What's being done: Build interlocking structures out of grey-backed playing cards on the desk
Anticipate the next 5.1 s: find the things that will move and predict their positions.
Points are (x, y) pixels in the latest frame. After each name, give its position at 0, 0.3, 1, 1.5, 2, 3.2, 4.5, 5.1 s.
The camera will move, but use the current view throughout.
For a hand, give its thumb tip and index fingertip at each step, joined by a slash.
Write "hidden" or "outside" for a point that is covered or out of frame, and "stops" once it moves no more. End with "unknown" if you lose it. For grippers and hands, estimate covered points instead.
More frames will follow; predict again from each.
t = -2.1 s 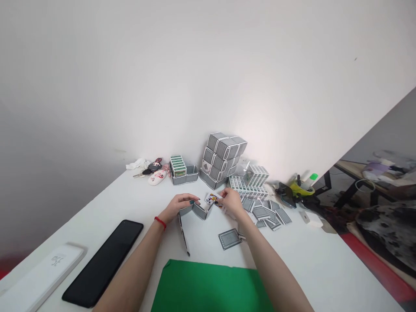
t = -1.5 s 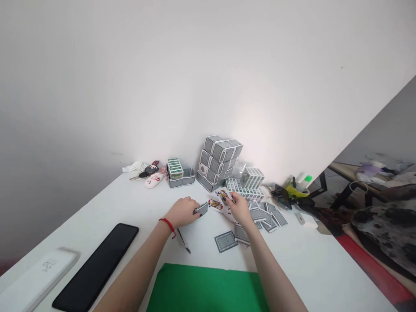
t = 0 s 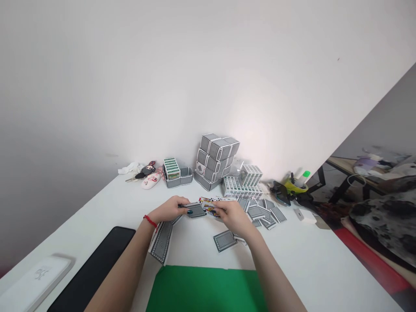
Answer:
chain of folded grey cards: (174, 218) (176, 217) (180, 219) (183, 219) stops
right hand: (218, 209)/(208, 209) (220, 211)/(212, 217) (214, 216)/(208, 214) (217, 216)/(208, 201) (215, 217)/(204, 207) (208, 223)/(206, 205) (206, 218)/(207, 216) (244, 237)/(237, 223)

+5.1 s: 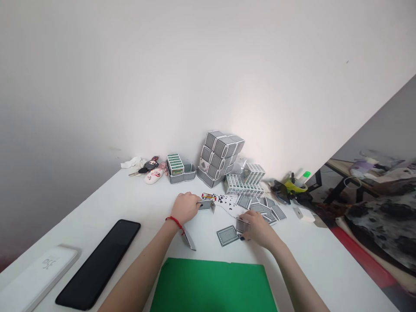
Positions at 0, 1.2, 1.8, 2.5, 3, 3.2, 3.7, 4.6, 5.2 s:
folded grey-backed card: (242, 225) (220, 213) (219, 210) (223, 214) (221, 213) (221, 213) (220, 213) (216, 209) (216, 209)
right hand: (246, 233)/(239, 219) (226, 217)/(223, 216) (223, 214)/(220, 211) (227, 218)/(226, 219) (225, 218)/(224, 219) (225, 217)/(223, 218) (221, 215)/(217, 210) (212, 212)/(210, 202) (216, 218)/(209, 203)

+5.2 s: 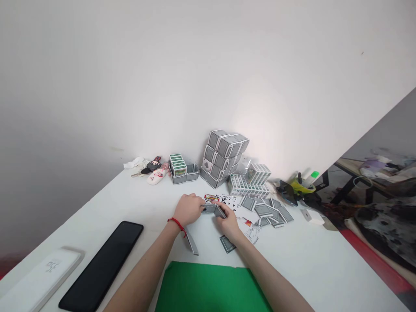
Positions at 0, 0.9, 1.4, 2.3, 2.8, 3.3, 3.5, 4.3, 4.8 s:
strip of face-up playing cards: (231, 203) (231, 203) (231, 203) (221, 201) (228, 206) stops
folded grey-backed card: (220, 211) (217, 213) (208, 215) (218, 215) (217, 213) (207, 206) stops
left hand: (202, 208)/(201, 211) (202, 206)/(202, 209) (203, 207)/(202, 210) (204, 206)/(203, 210) (202, 206)/(201, 209) (193, 207)/(192, 204) (202, 208)/(213, 196) (201, 206)/(212, 206) (201, 204)/(212, 201)
right hand: (221, 221)/(213, 204) (214, 220)/(212, 200) (206, 221)/(211, 200) (222, 206)/(220, 198) (225, 194)/(224, 195) (233, 198)/(234, 201) (236, 212)/(235, 213) (225, 219)/(221, 221) (218, 216)/(217, 219)

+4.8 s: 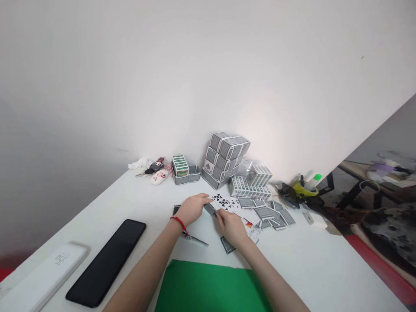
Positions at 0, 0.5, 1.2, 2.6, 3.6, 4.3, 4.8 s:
folded grey-backed card: (246, 203) (246, 203) (246, 203) (246, 203) (243, 204) (238, 218) (232, 217)
flat grey-backed card: (229, 244) (229, 244) (229, 244) (234, 242) (236, 238) stops
left hand: (202, 204)/(213, 201) (199, 202)/(204, 202) (201, 203)/(205, 205) (201, 203)/(206, 203) stops
right hand: (219, 216)/(218, 220) (221, 218)/(215, 218) (220, 220)/(214, 220) (235, 245)/(235, 233) (239, 208)/(245, 197) (239, 219)/(240, 217) (235, 219)/(234, 218)

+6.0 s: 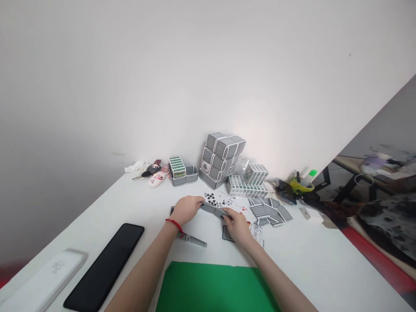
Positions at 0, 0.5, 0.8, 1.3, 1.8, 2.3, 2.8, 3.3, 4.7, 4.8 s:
chain of folded grey cards: (187, 209) (186, 209) (186, 209) (186, 203) (189, 202) (192, 202) (191, 203) (190, 202) (181, 215) (180, 215)
strip of face-up playing cards: (227, 203) (227, 203) (227, 203) (227, 203) (227, 203) (227, 203) (227, 203) (227, 203) (228, 212) (227, 212)
folded grey-backed card: (208, 208) (208, 208) (208, 206) (199, 201) (203, 201) (206, 202) (205, 202) (204, 201) hidden hidden
folded grey-backed card: (222, 214) (220, 214) (220, 215) (214, 216) (213, 207) (216, 212) (212, 214) (218, 212) (208, 211) (207, 210)
left hand: (200, 203)/(204, 203) (204, 202)/(208, 196) (183, 210)/(186, 195) (179, 202)/(186, 201) (180, 189)/(192, 193) (187, 202)/(194, 194) (185, 201)/(192, 199) (184, 201)/(190, 197) (203, 203)/(204, 206) (202, 203)/(204, 206)
right hand: (227, 217)/(219, 212) (219, 216)/(214, 206) (217, 219)/(216, 202) (219, 213)/(214, 201) (213, 214)/(213, 190) (215, 209)/(214, 194) (214, 204)/(217, 192) (224, 200)/(226, 191) (236, 197)/(231, 193) (234, 201)/(230, 198)

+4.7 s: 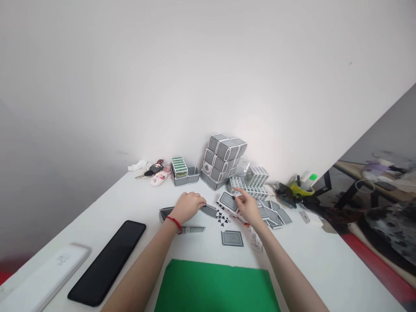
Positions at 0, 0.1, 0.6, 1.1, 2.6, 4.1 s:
right hand: (236, 198)/(231, 194) (235, 202)/(230, 199) (236, 213)/(235, 216) (227, 211)/(232, 216) (222, 214)/(219, 219) (216, 213)/(216, 218)

